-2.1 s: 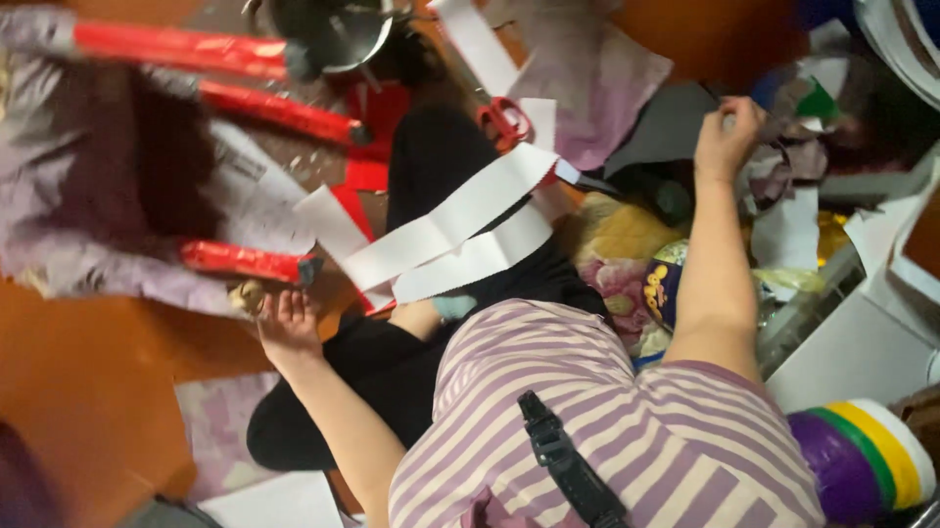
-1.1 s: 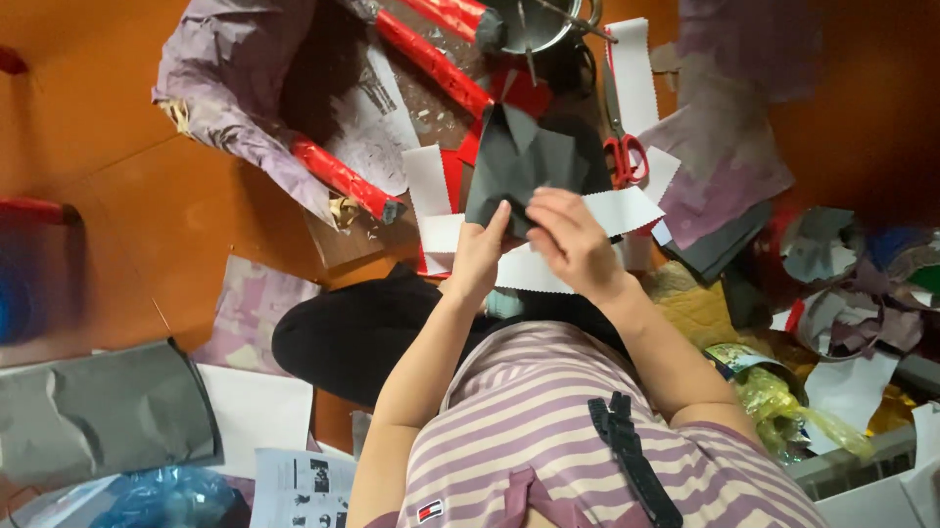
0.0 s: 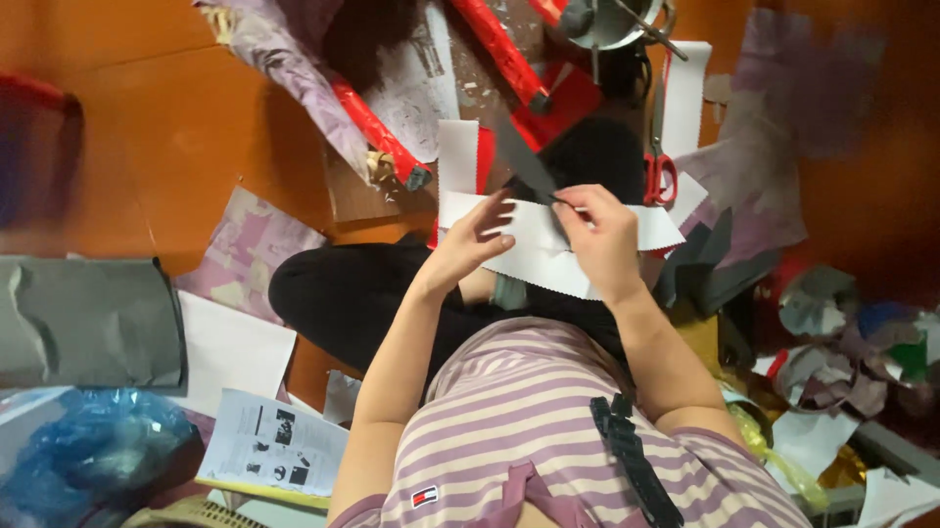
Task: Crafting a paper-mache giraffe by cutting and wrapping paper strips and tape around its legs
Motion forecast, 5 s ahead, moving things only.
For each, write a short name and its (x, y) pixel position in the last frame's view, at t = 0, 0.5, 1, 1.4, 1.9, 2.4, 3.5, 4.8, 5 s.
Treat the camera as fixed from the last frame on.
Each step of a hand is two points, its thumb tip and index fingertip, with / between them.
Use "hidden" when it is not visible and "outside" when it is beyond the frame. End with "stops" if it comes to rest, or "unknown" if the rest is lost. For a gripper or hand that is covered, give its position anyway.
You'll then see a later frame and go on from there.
paper-mache giraffe with red legs: (323, 51) (323, 51) (323, 51) (323, 51) (323, 51) outside (311, 12) (326, 33) (329, 37)
small dark gray paper sheet: (526, 164) (535, 166) (454, 195) (394, 192) (387, 173) (371, 157) (394, 151) (384, 170) (391, 169)
larger dark gray paper sheet: (532, 173) (624, 183) (736, 233) stops
left hand: (516, 234)/(498, 185) (481, 190)/(486, 190) (420, 217)/(419, 217) (374, 217)/(366, 212) (355, 179)/(385, 171) (385, 172)/(381, 164) (367, 132)/(354, 127) (366, 134)/(378, 137) (373, 138)/(383, 146)
right hand: (559, 205)/(559, 203) (629, 198)/(644, 186) (725, 231)/(753, 196) (415, 177)/(412, 142) (419, 211)/(368, 167) (365, 148)/(368, 145) (435, 144)/(415, 96) (374, 155)/(371, 152) (408, 148)/(395, 135)

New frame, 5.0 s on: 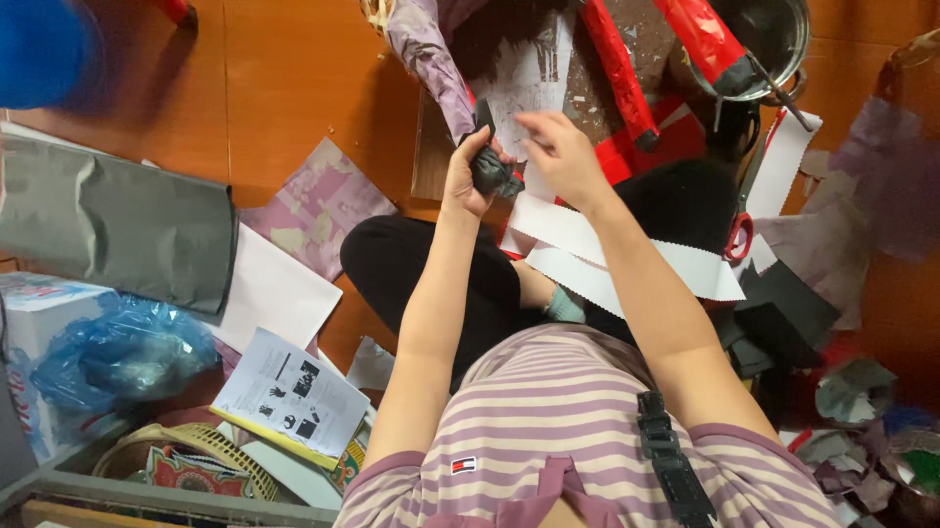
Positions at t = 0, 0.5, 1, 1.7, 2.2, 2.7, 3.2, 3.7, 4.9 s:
paper-mache giraffe with red legs: (477, 22) (475, 19) outside outside outside (454, 4) (469, 12) stops
small dark gray paper sheet: (489, 161) (489, 166) (482, 168) (477, 168) (481, 169) (467, 186) (491, 182) stops
long red and white paper strip: (624, 245) (634, 257) (680, 152) (717, 104) (628, 181) (516, 199) (533, 180) (562, 163) (552, 162)
left hand: (486, 128)/(492, 138) (490, 137)/(491, 146) (489, 144)/(493, 136) (477, 132)/(485, 149) (463, 125)/(476, 136) (406, 144)/(454, 144) (457, 174)/(455, 176) (462, 171)/(463, 180) (452, 160)/(456, 143)
right hand: (524, 148)/(515, 132) (554, 207)/(559, 203) (661, 120)/(660, 120) (692, 48)/(704, 41) (549, 122)/(535, 95) (464, 169)/(435, 161) (516, 174)/(514, 212) (504, 149)/(510, 141) (496, 148)/(498, 135)

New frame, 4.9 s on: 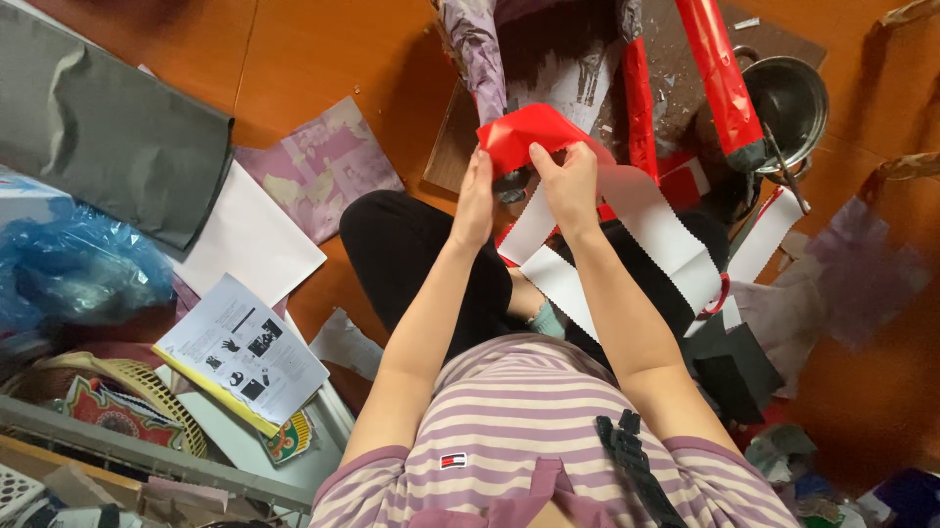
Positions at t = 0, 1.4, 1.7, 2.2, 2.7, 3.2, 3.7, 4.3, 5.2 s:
paper-mache giraffe with red legs: (543, 22) outside outside (542, 0) outside (543, 0) (550, 2) outside outside
long red and white paper strip: (602, 176) (564, 100) (557, 117) (455, 11) (561, 108) (556, 120) (561, 122) (471, 8) (559, 93)
left hand: (486, 149)/(489, 134) (474, 134)/(521, 135) (496, 158)/(468, 129) (549, 88)/(560, 42) (517, 152)/(486, 131) (529, 149)/(485, 125) (546, 158)/(484, 111) (537, 67)/(536, 30) (520, 128)/(480, 105)
right hand: (533, 149)/(537, 138) (474, 135)/(524, 88) (485, 142)/(495, 140) (522, 142)/(508, 126) (531, 117)/(531, 125) (533, 154)/(523, 137) (478, 114)/(490, 133) (500, 145)/(504, 110) (579, 119)/(588, 97)

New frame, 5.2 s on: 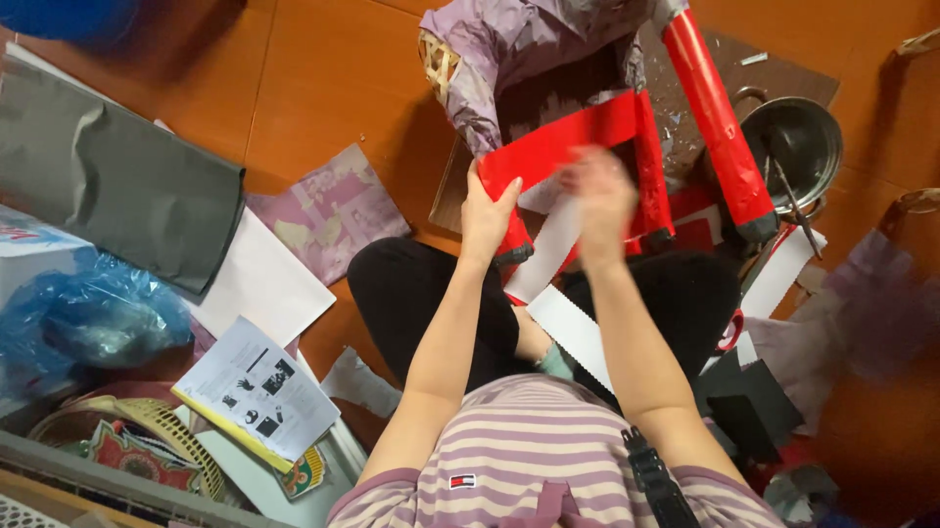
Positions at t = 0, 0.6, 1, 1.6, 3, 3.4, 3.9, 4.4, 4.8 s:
paper-mache giraffe with red legs: (543, 51) (552, 42) (544, 39) (530, 36) (543, 30) (556, 32) (556, 25) (548, 27) (503, 24)
small dark gray paper sheet: (513, 254) (513, 254) (513, 254) (513, 254) (513, 254) (513, 254) (513, 254) (513, 254) (482, 215)
long red and white paper strip: (558, 144) (499, 176) (415, 54) (509, 128) (472, 145) (483, 149) (484, 158) (472, 158) (442, 99)
left hand: (520, 180)/(480, 155) (527, 192)/(457, 148) (472, 88)/(418, 53) (503, 146)/(463, 127) (484, 100)/(437, 66) (453, 75)/(449, 45) (461, 55)/(458, 48) (431, 37)/(396, 14) (449, 190)/(423, 152)
right hand: (579, 169)/(587, 147) (471, 162)/(475, 145) (463, 179)/(487, 132) (540, 98)/(546, 106) (469, 112)/(463, 136) (489, 133)/(474, 166) (480, 131)/(473, 158) (443, 216)/(468, 169) (436, 162)/(452, 104)

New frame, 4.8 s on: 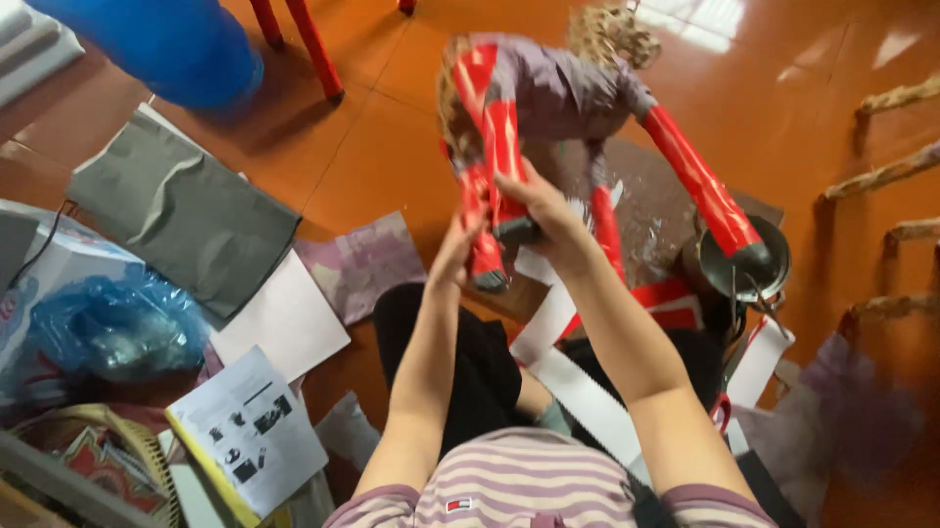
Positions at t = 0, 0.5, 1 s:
paper-mache giraffe with red legs: (546, 103) (469, 99) (453, 118)
long red and white paper strip: (502, 139) (526, 172) (508, 180)
left hand: (492, 211)/(471, 192) (447, 231)/(388, 171) (433, 255)/(387, 197)
right hand: (493, 176)/(505, 149) (503, 268)/(518, 219) (493, 267)/(512, 209)

